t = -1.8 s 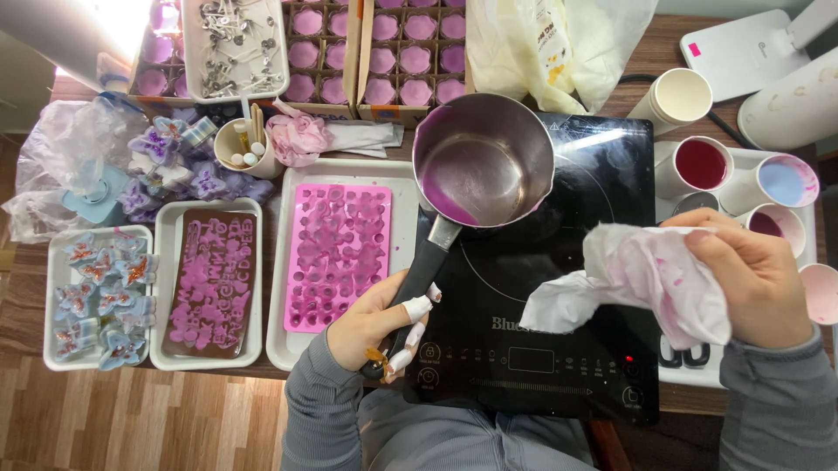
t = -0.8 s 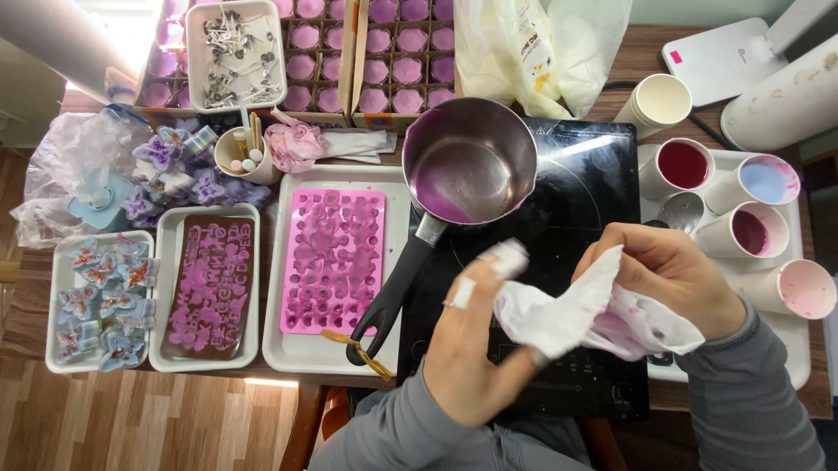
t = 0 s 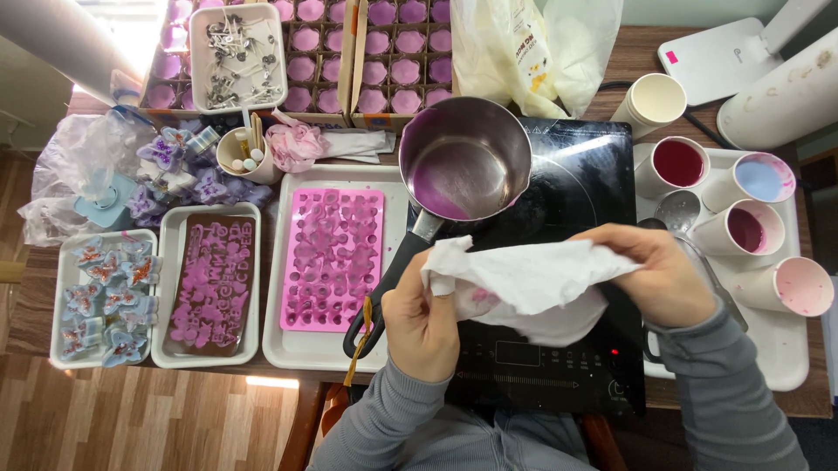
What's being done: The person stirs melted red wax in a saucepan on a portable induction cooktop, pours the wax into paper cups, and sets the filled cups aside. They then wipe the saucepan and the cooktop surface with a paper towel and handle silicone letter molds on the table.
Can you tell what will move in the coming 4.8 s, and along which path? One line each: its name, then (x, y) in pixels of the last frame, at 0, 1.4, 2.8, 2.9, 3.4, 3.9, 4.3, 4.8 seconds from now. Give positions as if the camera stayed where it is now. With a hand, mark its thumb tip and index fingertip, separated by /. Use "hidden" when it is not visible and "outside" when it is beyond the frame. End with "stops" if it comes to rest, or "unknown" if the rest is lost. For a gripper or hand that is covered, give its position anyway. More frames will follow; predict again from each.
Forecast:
steel saucepan with black handle: (462, 170) (462, 170) (462, 170) (462, 170) (462, 175) (454, 142) (457, 134) (439, 129)
white paper towel with pink stains: (530, 281) (633, 300) (581, 213) (574, 213) (586, 179) (569, 228) (533, 203) (566, 253)
left hand: (446, 268)/(456, 242) (541, 370)/(516, 267) (426, 311)/(407, 260) (403, 300)/(381, 251) (403, 298)/(421, 262) (396, 295)/(416, 257) (396, 292)/(417, 261) (385, 286)/(404, 260)
right hand: (588, 264)/(570, 244) (693, 268)/(682, 251) (559, 275)/(552, 221) (572, 230)/(580, 184) (533, 205)/(544, 158) (530, 265)/(532, 214) (460, 225)/(460, 194) (534, 293)/(526, 242)

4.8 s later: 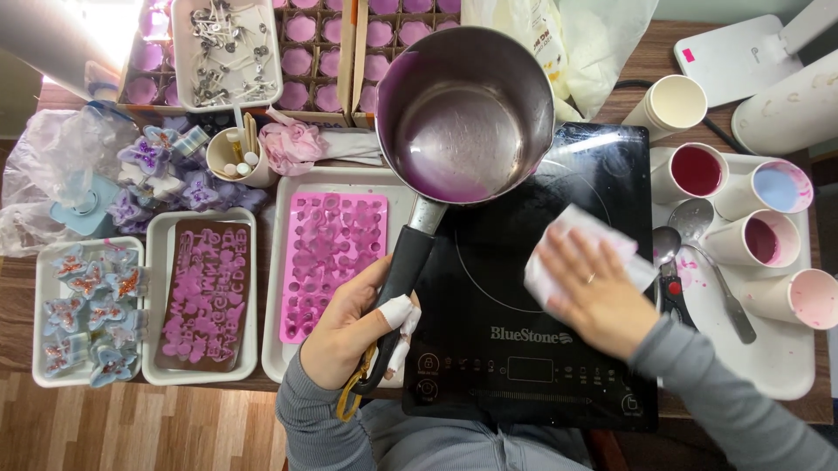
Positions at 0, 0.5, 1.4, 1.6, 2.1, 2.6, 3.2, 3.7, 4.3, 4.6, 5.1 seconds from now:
steel saucepan with black handle: (462, 131) (467, 121) (348, 120) (343, 119) (336, 123) (328, 119) (354, 133) (358, 150) (343, 148) (347, 147) (378, 154)
white paper towel with pink stains: (585, 259) (538, 182) (581, 184) (511, 210) (567, 228) (472, 145) (484, 291) (499, 249) (447, 238) (541, 268) (616, 159)
left hand: (405, 305)/(423, 273) (406, 301)/(424, 268) (332, 300)/(348, 275) (327, 298)/(343, 260) (322, 298)/(340, 274) (317, 300)/(336, 271) (334, 299)/(350, 262) (333, 321)/(352, 277) (324, 317)/(344, 284) (328, 317)/(345, 272) (346, 324)/(365, 281)
right hand: (551, 300)/(543, 247) (450, 205)/(445, 188) (544, 219)/(543, 167) (478, 250)/(467, 201) (537, 268)/(525, 216) (438, 182)/(435, 132) (462, 346)/(437, 293) (474, 294)/(453, 242) (422, 287)/(401, 236) (515, 317)/(499, 261) (583, 187)/(603, 140)

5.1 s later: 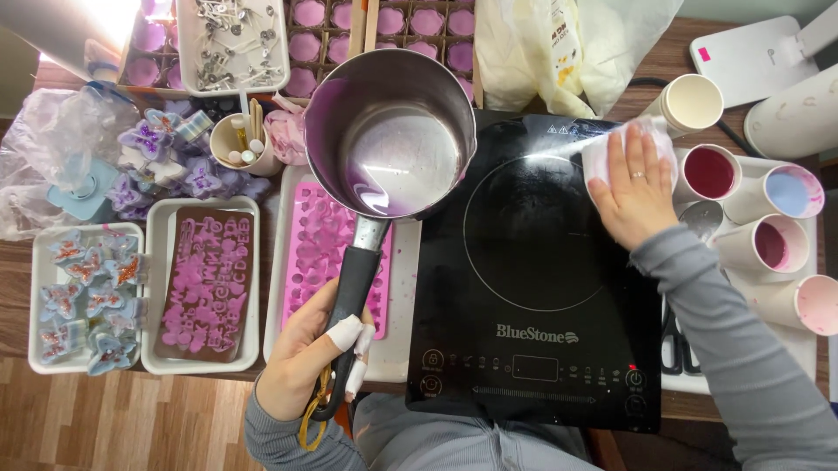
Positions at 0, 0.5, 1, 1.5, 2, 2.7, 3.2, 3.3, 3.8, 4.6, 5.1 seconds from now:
steel saucepan with black handle: (389, 148) (389, 143) (382, 142) (398, 136) (399, 132) (401, 130) (430, 142) (439, 148) (476, 156) (513, 173) (549, 200)
white paper towel with pink stains: (628, 157) (528, 278) (594, 159) (531, 317) (583, 152) (468, 288) (590, 297) (612, 283) (567, 208) (562, 334) (623, 303)
left hand: (352, 324)/(371, 279) (355, 314)/(374, 281) (351, 319)/(364, 269) (364, 306)/(378, 259) (363, 309)/(378, 265) (366, 298)/(381, 259) (389, 306)/(403, 271) (394, 309)/(407, 262) (421, 311)/(435, 289) (444, 306)/(463, 286) (454, 315)/(480, 279)
right hand: (594, 185)/(615, 137) (501, 320)/(487, 263) (552, 188)/(558, 137) (506, 371)/(480, 317) (538, 169)/(558, 119) (455, 334)/(421, 291) (563, 343)/(540, 295) (579, 322)/(563, 272) (520, 238)/(522, 194) (594, 319)/(546, 310) (655, 331)/(640, 278)

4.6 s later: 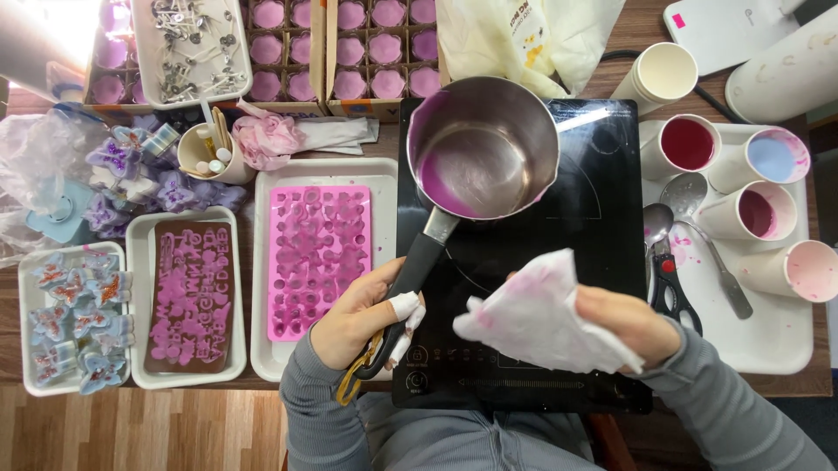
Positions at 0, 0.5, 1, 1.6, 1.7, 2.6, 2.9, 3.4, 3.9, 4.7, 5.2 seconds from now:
steel saucepan with black handle: (478, 160) (517, 184) (522, 194) (520, 193) (526, 189) (539, 184) stops
white paper towel with pink stains: (543, 321) (601, 284) (581, 317) (559, 332) (555, 332) (551, 319) (553, 299) (541, 310) (526, 349) (493, 329) (477, 335)
left hand: (413, 300)/(435, 278) (424, 309)/(452, 271) (383, 278)/(423, 268) (335, 219)/(330, 205) (335, 202)/(328, 197) (373, 201)/(306, 164) (478, 300)/(448, 231) (483, 320)/(488, 305) (426, 344)/(447, 345) (468, 321)/(477, 302) (465, 346)/(461, 300)
right hand: (573, 303)/(528, 297) (633, 311)/(618, 258) (621, 322)/(586, 287) (585, 361)/(583, 312) (582, 363)/(578, 316) (565, 348)/(568, 288) (590, 311)/(571, 265) (572, 318)/(558, 288) (597, 333)/(563, 333) (501, 363)/(496, 350) (496, 347)/(499, 318)

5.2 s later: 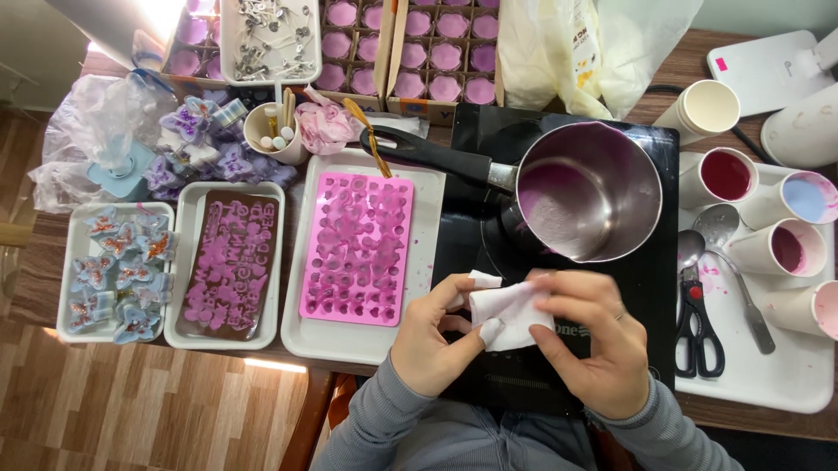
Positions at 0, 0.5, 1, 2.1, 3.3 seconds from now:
white paper towel with pink stains: (511, 315) (494, 326) (445, 302) (350, 221) (373, 119)
left hand: (497, 326)/(495, 284) (460, 323)/(472, 306) (422, 325)/(425, 300) (334, 239)/(327, 213) (367, 139)/(344, 106)
right hand: (529, 327)/(536, 298) (517, 331)/(499, 313) (464, 314)/(453, 290) (366, 230)/(367, 204) (369, 207)/(372, 160)

